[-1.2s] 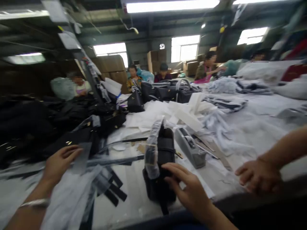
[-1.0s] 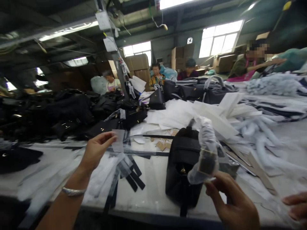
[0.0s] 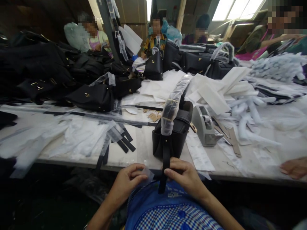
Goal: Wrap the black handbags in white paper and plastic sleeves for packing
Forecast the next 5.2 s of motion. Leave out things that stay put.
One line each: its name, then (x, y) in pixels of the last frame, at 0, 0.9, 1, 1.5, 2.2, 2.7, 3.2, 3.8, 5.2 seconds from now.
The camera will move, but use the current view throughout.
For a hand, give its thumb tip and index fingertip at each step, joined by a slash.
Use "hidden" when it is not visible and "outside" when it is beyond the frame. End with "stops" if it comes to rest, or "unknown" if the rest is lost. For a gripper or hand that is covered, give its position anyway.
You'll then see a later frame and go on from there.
black handbag with wrapped handle: (172, 132) (172, 131) (172, 130) (172, 131) (173, 127) (170, 126) (168, 126) (168, 129) hidden
clear plastic strap sleeve: (146, 177) (148, 182) (149, 182) (150, 181) (162, 162) (160, 159) (159, 157) (160, 154) hidden
left hand: (148, 176)/(146, 170) (149, 181)/(149, 173) (149, 182)/(149, 173) (148, 181)/(148, 172) (159, 148)/(161, 145) (159, 152)/(159, 149) (157, 152)/(157, 150) (159, 166)/(164, 159) unknown
right hand: (164, 170)/(167, 180) (162, 164)/(161, 171) (162, 163)/(162, 171) (163, 164)/(163, 172) (169, 152)/(164, 151) (161, 147)/(161, 152) (158, 144)/(160, 152) (160, 143)/(163, 157) (229, 126)/(220, 128)

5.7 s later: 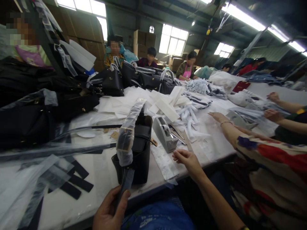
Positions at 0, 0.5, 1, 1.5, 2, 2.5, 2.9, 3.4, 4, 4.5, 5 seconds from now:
black handbag with wrapped handle: hidden (134, 150) (135, 151) (133, 152) (130, 154) (132, 155) (119, 167) (112, 151) (117, 144) (120, 151) (123, 150)
clear plastic strap sleeve: hidden (125, 191) (130, 186) (133, 188) (130, 188) (131, 185) (137, 212) hidden hidden hidden hidden
clear plastic strap sleeve: hidden hidden hidden hidden hidden hidden hidden hidden hidden (11, 208) outside
right hand: (174, 152)/(173, 154) (128, 179)/(132, 187) (132, 184)/(129, 188) (127, 191)/(124, 193) (123, 212)/(120, 196) (147, 152)/(142, 146) (105, 68)/(123, 86) (95, 82)/(107, 85) (101, 173)/(105, 182) (113, 181)/(124, 188) (115, 181)/(117, 189)

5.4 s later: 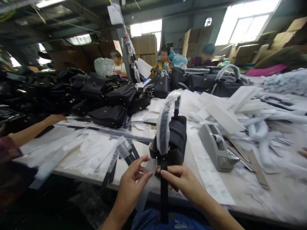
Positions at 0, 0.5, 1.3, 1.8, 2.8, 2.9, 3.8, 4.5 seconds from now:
black handbag with wrapped handle: (169, 144) (170, 143) (164, 145) (162, 145) (163, 144) (163, 144) (167, 142) (164, 143)
clear plastic strap sleeve: (146, 182) (151, 180) (140, 211) (142, 211) (145, 217) (145, 216) (154, 169) (152, 166)
left hand: (151, 171)/(147, 157) (153, 176)/(150, 172) (142, 202)/(143, 198) (144, 205)/(144, 200) (146, 209)/(148, 203) (145, 207)/(148, 201) (154, 155)/(154, 153) (153, 166)/(154, 163)
right hand: (162, 171)/(161, 182) (161, 173)/(160, 182) (158, 164)/(155, 162) (158, 160)/(155, 158) (157, 162)/(154, 161) (157, 163)/(153, 161) (157, 160)/(157, 163) (156, 156)/(162, 171)

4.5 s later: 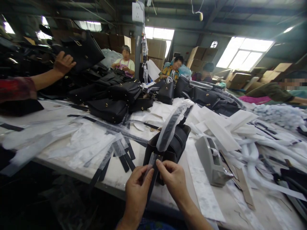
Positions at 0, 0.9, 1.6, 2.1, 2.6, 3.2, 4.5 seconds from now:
clear plastic strap sleeve: (151, 170) (153, 181) (150, 172) (151, 172) (151, 171) (152, 176) (158, 177)
left hand: (152, 170)/(153, 167) (143, 176)/(145, 173) (152, 177)/(146, 172) unknown
right hand: (157, 160)/(160, 177) (160, 160)/(164, 179) (221, 158)/(219, 158) (243, 170)/(232, 169) (216, 183)/(212, 185) (156, 169)/(157, 177) (156, 195)/(151, 177)

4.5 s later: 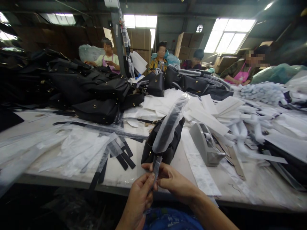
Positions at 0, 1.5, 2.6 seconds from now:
black handbag with wrapped handle: (162, 144) (170, 149) (169, 150)
left hand: (154, 172)/(154, 186) (183, 173)/(181, 153) unknown
right hand: (154, 186)/(148, 171) (177, 120)/(169, 119) (197, 138)/(193, 130)

